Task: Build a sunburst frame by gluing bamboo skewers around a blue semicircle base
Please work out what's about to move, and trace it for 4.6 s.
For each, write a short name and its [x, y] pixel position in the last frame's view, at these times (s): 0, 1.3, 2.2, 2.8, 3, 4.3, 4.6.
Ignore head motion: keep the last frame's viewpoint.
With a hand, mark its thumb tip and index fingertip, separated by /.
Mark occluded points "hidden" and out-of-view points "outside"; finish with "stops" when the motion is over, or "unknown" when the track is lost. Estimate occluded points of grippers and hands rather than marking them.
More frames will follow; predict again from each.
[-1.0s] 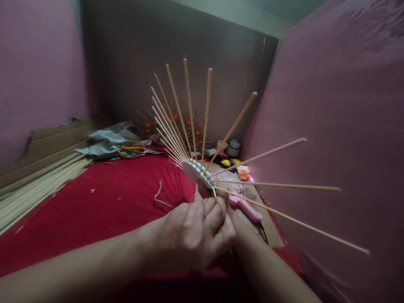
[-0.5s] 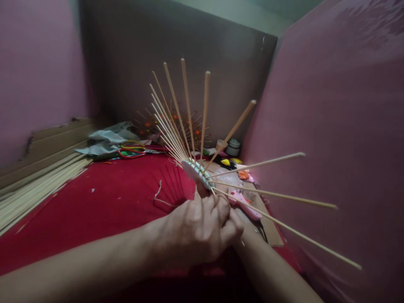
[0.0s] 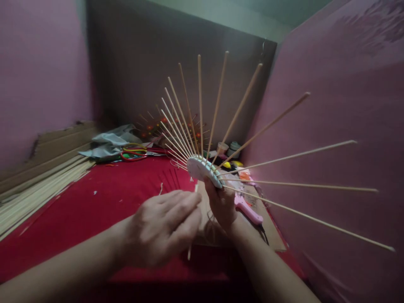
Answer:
blue semicircle base with bamboo skewers: [203, 171] [200, 168] [193, 165] stops
length of jute twine: [209, 223] [200, 227] [202, 215] [201, 213] [202, 215] [200, 220] [199, 219]
left hand: [190, 229]/[203, 218] [187, 166]/[189, 164] [179, 165]/[181, 164] [182, 167]/[184, 166] [182, 168]/[184, 166] [180, 167]/[180, 166] [181, 164]/[184, 165]
right hand: [207, 179]/[205, 176] [215, 167]/[211, 173] [213, 173]/[209, 171] [214, 170]/[216, 169] [214, 170]/[216, 170] [212, 176]/[216, 170] [217, 172]/[216, 171]

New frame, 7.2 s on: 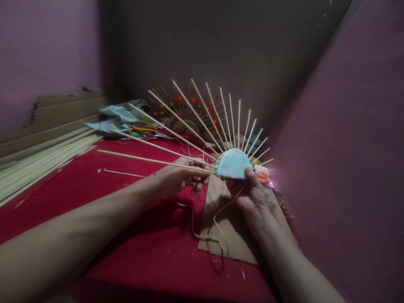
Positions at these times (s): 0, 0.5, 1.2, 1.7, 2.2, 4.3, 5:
blue semicircle base with bamboo skewers: [234, 164] [233, 161] [229, 162] [228, 161] [228, 162] [222, 165] [227, 159]
length of jute twine: [214, 220] [210, 223] [208, 226] [207, 226] [203, 226] [201, 235] [204, 227]
left hand: [211, 173]/[209, 174] [206, 168]/[208, 165] [200, 167]/[203, 166] [201, 172]/[205, 171] [199, 169]/[201, 170] [187, 177]/[190, 178] [174, 182]/[176, 182]
right hand: [242, 167]/[243, 161] [245, 167]/[246, 162] [240, 169]/[242, 163] [238, 168]/[242, 164] [238, 170]/[239, 165] [236, 174]/[237, 165] [237, 169]/[241, 163]

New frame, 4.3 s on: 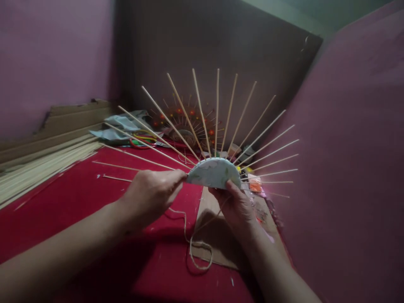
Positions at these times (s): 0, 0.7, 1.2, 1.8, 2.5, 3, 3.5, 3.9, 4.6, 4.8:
blue semicircle base with bamboo skewers: [214, 173] [220, 168] [217, 171] [208, 178] [196, 173] [197, 170] [192, 162] [189, 161] [177, 151] [182, 154]
length of jute twine: [192, 239] [196, 233] [193, 237] [195, 238] [198, 238] [198, 238] [203, 230] [204, 232] [204, 223] [208, 219]
left hand: [182, 183]/[185, 185] [169, 187]/[171, 188] [153, 232]/[149, 235] [170, 216]/[168, 212] [203, 176]/[203, 179] [200, 173]/[203, 173] [194, 168]/[195, 166] [191, 168]/[190, 163] [180, 154]/[180, 149] [186, 160]/[185, 151]
right hand: [226, 181]/[228, 174] [229, 177]/[233, 172] [226, 177]/[230, 172] [218, 185]/[218, 179] [224, 177]/[208, 188] [207, 195]/[207, 185] [221, 182]/[222, 178] [229, 178]/[229, 180] [247, 172]/[243, 176] [223, 184]/[220, 173]

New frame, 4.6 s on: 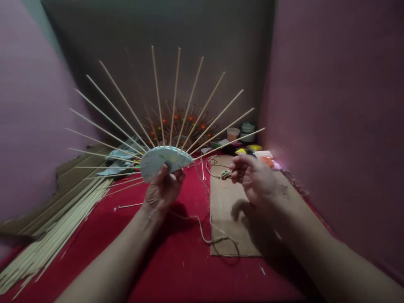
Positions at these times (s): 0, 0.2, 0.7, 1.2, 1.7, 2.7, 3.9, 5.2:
blue semicircle base with bamboo skewers: [165, 162] [169, 163] [175, 166] [175, 164] [162, 160] [157, 158] [176, 164] [202, 168]
length of jute twine: [210, 223] [210, 219] [209, 228] [210, 229] [209, 224] [203, 212] [211, 220] [206, 208]
left hand: [170, 163]/[167, 159] [177, 167]/[171, 159] [183, 171]/[176, 157] [181, 168]/[173, 151] [165, 162]/[163, 152] [159, 161]/[158, 154] [175, 171]/[177, 167] [203, 184]/[198, 191]
right hand: [240, 155]/[238, 160] [215, 178]/[211, 167] [207, 190]/[199, 168] [208, 198]/[199, 172] [214, 179]/[223, 174] [222, 168]/[227, 187] [222, 167]/[230, 181] [226, 166]/[224, 166]

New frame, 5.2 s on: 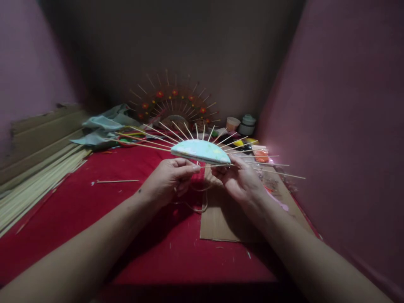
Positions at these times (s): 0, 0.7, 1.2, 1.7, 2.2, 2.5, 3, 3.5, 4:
blue semicircle base with bamboo skewers: [201, 151] [208, 150] [208, 151] [208, 152] [209, 151] [209, 152] [209, 154] [209, 160] [210, 160]
length of jute twine: [202, 192] [194, 192] [192, 194] [192, 192] [196, 192] [198, 193] [194, 193] [199, 181] [192, 183]
left hand: [201, 167]/[194, 174] [181, 149]/[178, 155] [179, 149]/[176, 150] [181, 153]/[181, 153] [185, 156]/[184, 157] [184, 159]/[185, 159] [184, 167]/[182, 161] [191, 156]/[191, 159] [188, 146]/[191, 141]
right hand: [226, 153]/[225, 153] [229, 152]/[230, 153] [229, 154]/[229, 152] [231, 154]/[229, 151] [229, 150]/[226, 148] [228, 149]/[226, 149] [227, 151]/[223, 150] [228, 153]/[225, 155] [235, 146]/[226, 152]

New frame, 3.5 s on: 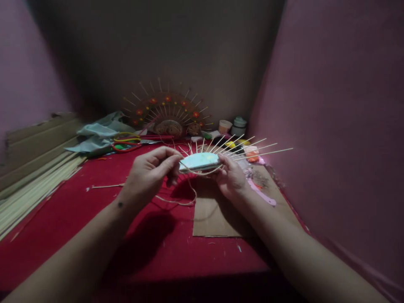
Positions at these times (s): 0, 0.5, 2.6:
blue semicircle base with bamboo skewers: [200, 162] [200, 162] [170, 146]
length of jute twine: [189, 181] [183, 183] [146, 192]
pink hot glue gun: [262, 194] [262, 194] [216, 153]
left hand: [181, 158]/[181, 161] [178, 149]/[182, 144] [148, 157]/[159, 148]
right hand: [218, 154]/[215, 156] [222, 147]/[216, 153] [208, 166]/[206, 155]

